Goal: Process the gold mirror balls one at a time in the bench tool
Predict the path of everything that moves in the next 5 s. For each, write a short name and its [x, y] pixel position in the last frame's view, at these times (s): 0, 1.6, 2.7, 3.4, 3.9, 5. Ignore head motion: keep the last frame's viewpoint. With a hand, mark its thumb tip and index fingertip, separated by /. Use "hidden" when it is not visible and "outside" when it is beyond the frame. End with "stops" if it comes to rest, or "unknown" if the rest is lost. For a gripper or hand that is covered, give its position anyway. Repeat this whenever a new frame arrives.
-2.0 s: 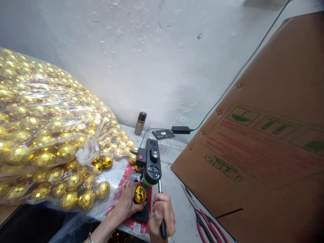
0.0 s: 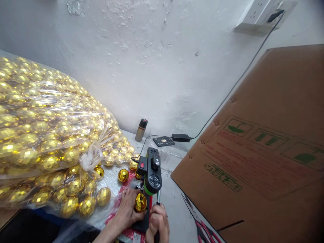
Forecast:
gold mirror ball: [123, 175] hidden [146, 206] [143, 199] [142, 199] [140, 200]
drill press lever with black grip: [157, 234] [175, 218] [172, 224] [164, 234] stops
right hand: [156, 214]/[148, 220] [166, 192]/[160, 207] [164, 199]/[158, 211] [160, 210]/[152, 219] stops

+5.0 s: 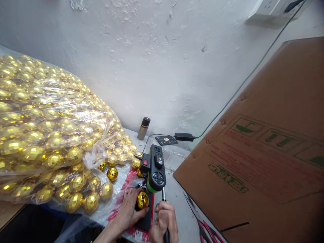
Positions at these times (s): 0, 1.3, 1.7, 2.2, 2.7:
gold mirror ball: [112, 173] [112, 173] [123, 176] [138, 200] [149, 208]
drill press lever with black grip: [166, 234] [170, 229] [172, 228] [176, 222] [174, 226]
left hand: [144, 209]/[144, 192] [120, 194]/[122, 181] [122, 177]/[125, 165] [138, 192]/[133, 184] [141, 207]/[142, 189]
right hand: [164, 212]/[154, 219] [164, 205]/[157, 213] [166, 202]/[158, 213] [170, 196]/[162, 211] [167, 200]/[159, 211]

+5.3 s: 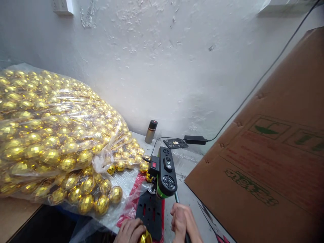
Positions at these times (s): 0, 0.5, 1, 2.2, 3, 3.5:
gold mirror ball: [119, 166] [123, 179] [128, 193] [152, 208] stops
drill press lever with black grip: hidden hidden outside [187, 241] outside outside
left hand: [141, 242]/[145, 224] [125, 167]/[125, 163] [133, 193]/[129, 183] [151, 215]/[153, 199] [153, 217]/[152, 201] [154, 217]/[152, 200]

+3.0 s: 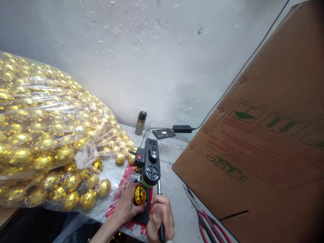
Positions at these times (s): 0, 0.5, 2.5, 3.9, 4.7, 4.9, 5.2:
gold mirror ball: [120, 159] [120, 159] [123, 167] [140, 195] stops
drill press lever with black grip: [161, 230] [162, 230] [169, 222] [162, 230] stops
left hand: [143, 203]/[142, 189] [143, 203]/[141, 188] [127, 163]/[125, 164] [142, 202]/[140, 187] stops
right hand: [158, 206]/[149, 213] [159, 206]/[149, 215] [162, 195]/[154, 206] [159, 206]/[150, 214] [159, 207]/[150, 215] [159, 207]/[149, 215] [157, 209]/[148, 216]

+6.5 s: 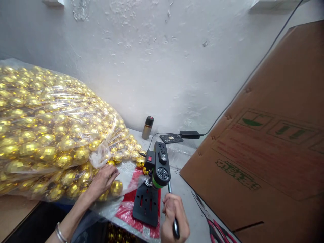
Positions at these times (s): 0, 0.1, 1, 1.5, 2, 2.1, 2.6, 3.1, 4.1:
gold mirror ball: hidden hidden [132, 167] [130, 185] [142, 193] [145, 194] [147, 197] stops
drill press lever with black grip: [175, 227] [176, 227] [174, 226] [179, 220] [180, 218] [180, 220] [175, 227] [173, 232] [173, 232]
left hand: [119, 172]/[117, 177] [122, 166]/[122, 171] [131, 174]/[136, 166] [128, 180]/[131, 182] [146, 197]/[143, 184] [147, 200]/[145, 186] [149, 205]/[149, 189] [149, 207]/[150, 192] [149, 207]/[150, 192]
right hand: [169, 201]/[162, 212] [169, 201]/[162, 212] [169, 203]/[161, 213] [173, 195]/[165, 206] [173, 194]/[166, 206] [172, 195]/[165, 206] [169, 202]/[163, 211] [168, 208]/[160, 216] [167, 209]/[159, 217]

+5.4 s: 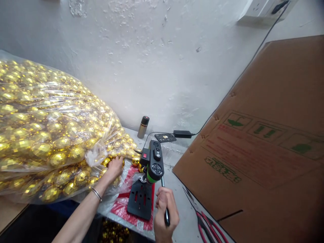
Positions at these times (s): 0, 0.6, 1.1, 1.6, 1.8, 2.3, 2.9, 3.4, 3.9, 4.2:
gold mirror ball: [120, 162] [132, 187] [139, 194] [143, 192] [143, 193] [143, 193] [143, 193] [143, 192] [142, 194] [130, 227]
drill press lever with black grip: [167, 215] [174, 206] [172, 209] [171, 212] [166, 219] [164, 222] [164, 220] [163, 218] [174, 209] [169, 211]
left hand: [122, 167]/[124, 160] [134, 182]/[133, 185] [139, 198]/[140, 190] [144, 198]/[142, 187] [144, 200]/[142, 188] [145, 200]/[143, 189] [144, 200]/[143, 188] [144, 199]/[144, 188] [145, 202]/[143, 188] [131, 202]/[130, 182]
right hand: [163, 195]/[156, 205] [167, 183]/[162, 198] [166, 187]/[160, 200] [164, 190]/[158, 199] [163, 197]/[156, 207] [160, 201]/[153, 208] [161, 200]/[154, 207] [161, 201]/[153, 208] [165, 188]/[158, 197] [165, 187]/[157, 196]

